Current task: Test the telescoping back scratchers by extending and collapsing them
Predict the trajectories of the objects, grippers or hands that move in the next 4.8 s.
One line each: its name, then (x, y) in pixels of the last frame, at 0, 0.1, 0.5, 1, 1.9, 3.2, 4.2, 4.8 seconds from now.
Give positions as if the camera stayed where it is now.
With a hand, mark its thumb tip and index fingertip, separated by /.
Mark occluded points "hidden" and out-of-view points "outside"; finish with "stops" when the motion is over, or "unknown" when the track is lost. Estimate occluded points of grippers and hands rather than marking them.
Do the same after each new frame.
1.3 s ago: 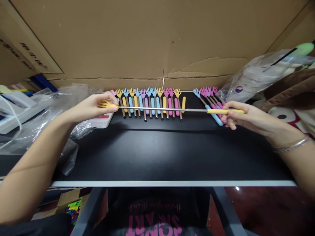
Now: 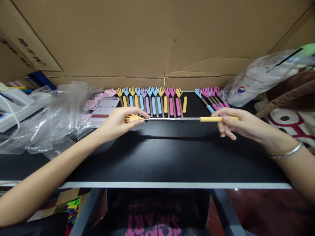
yellow telescoping back scratcher: (182, 119) (181, 119) (181, 121) (179, 128) (182, 124) (179, 120) (187, 107) (185, 105)
left hand: (146, 121)/(147, 119) (146, 120)/(147, 119) (148, 122)/(151, 120) (158, 129)/(159, 127) (156, 127)/(159, 125) (166, 116)/(161, 119) (126, 105)/(121, 106) (106, 100)/(103, 103)
right hand: (220, 118)/(212, 117) (219, 118)/(211, 117) (212, 121)/(206, 119) (199, 127)/(192, 125) (196, 127)/(192, 123) (179, 119)/(184, 120) (237, 111)/(247, 110) (247, 108)/(256, 110)

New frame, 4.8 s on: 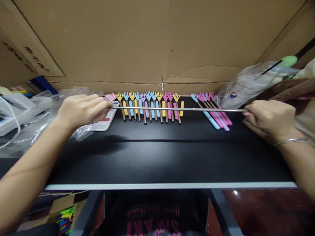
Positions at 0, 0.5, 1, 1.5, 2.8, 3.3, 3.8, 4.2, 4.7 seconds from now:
yellow telescoping back scratcher: (182, 109) (189, 116) (189, 113) (180, 108) (189, 122) (190, 122) (179, 114) (179, 116) (178, 124)
left hand: (108, 105)/(105, 108) (122, 109)/(121, 111) (123, 108)/(120, 108) (110, 106)/(106, 107) (156, 122)/(146, 124) (156, 121)/(154, 120) (140, 112)/(137, 112) (143, 114)/(140, 114) (158, 123)/(153, 122)
right hand: (238, 112)/(247, 114) (214, 115)/(215, 115) (212, 114)/(213, 113) (230, 112)/(237, 115) (206, 120)/(213, 124) (203, 121)/(209, 124) (212, 118)/(216, 118) (210, 120)/(215, 120) (194, 127)/(201, 127)

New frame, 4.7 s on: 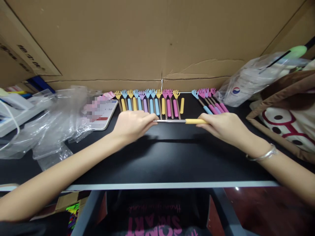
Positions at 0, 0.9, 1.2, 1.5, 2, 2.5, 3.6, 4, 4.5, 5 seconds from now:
yellow telescoping back scratcher: (178, 121) (178, 125) (178, 124) (177, 123) (182, 115) (184, 116) (187, 111) (187, 111) (184, 108) (185, 106)
left hand: (157, 120)/(152, 120) (158, 124)/(154, 124) (160, 124)/(156, 124) (159, 122)/(153, 124) (149, 116)/(143, 118) (149, 116)/(143, 118) (142, 115)/(135, 117) (136, 116)/(130, 120) (121, 106)/(115, 111) (113, 112)/(106, 120)
right hand: (195, 124)/(202, 124) (182, 126)/(181, 124) (174, 125)/(179, 125) (171, 123)/(179, 125) (190, 115)/(200, 117) (190, 117)/(194, 116) (206, 112)/(209, 112) (212, 111)/(214, 109) (223, 106)/(223, 106) (226, 105)/(225, 105)

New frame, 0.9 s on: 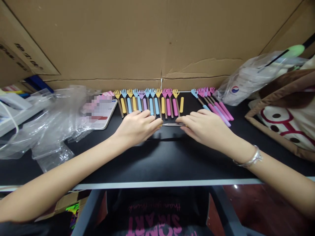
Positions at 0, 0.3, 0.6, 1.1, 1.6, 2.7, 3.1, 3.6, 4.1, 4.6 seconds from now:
yellow telescoping back scratcher: (178, 125) (177, 123) (177, 122) (181, 114) (183, 115) (187, 110) (186, 110) (183, 107) stops
left hand: (158, 124)/(154, 124) (160, 124)/(156, 123) (159, 122)/(153, 124) (149, 115)/(143, 118) (149, 116)/(142, 118) (142, 114)/(135, 116) (136, 115)/(130, 120) (121, 105)/(115, 110) (112, 111)/(106, 119) (116, 103)/(114, 105)
right hand: (182, 125)/(181, 123) (174, 124)/(179, 124) (171, 123)/(179, 124) (190, 115)/(199, 116) (190, 117)/(193, 115) (206, 112)/(208, 111) (212, 110)/(213, 109) (222, 105)/(222, 106) (225, 104)/(224, 104) (220, 109)/(221, 108)

